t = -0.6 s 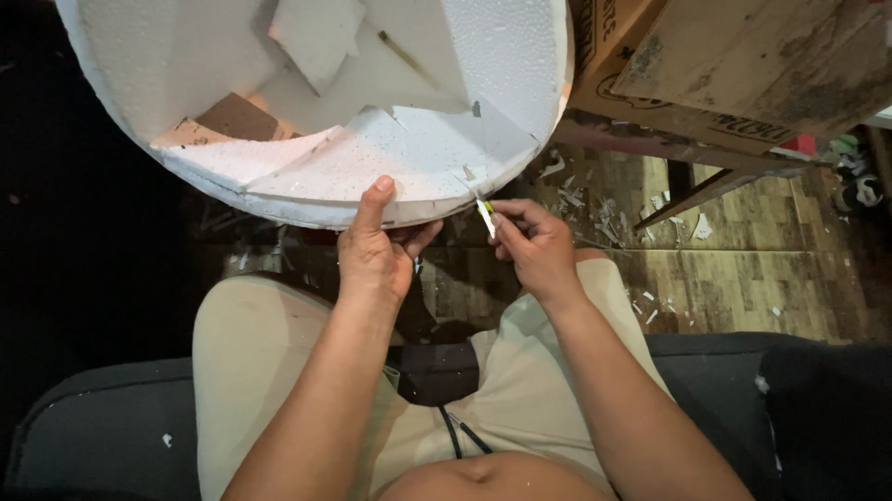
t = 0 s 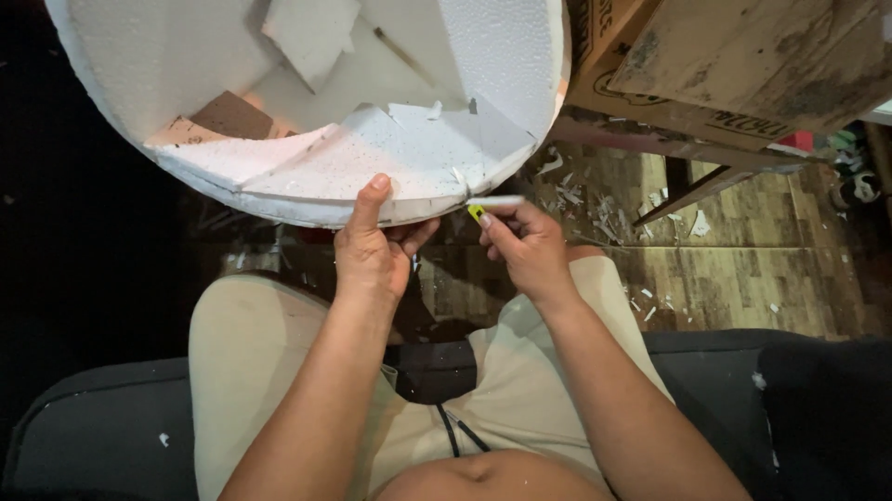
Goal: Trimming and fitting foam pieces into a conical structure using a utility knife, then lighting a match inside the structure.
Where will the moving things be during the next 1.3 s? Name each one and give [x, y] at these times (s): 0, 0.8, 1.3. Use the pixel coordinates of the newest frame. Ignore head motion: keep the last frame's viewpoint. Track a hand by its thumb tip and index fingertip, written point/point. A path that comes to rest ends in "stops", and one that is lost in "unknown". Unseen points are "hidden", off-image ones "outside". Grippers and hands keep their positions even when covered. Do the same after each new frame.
right hand: [485, 217]/[483, 205] [474, 214]/[472, 205] [477, 232]/[474, 223]

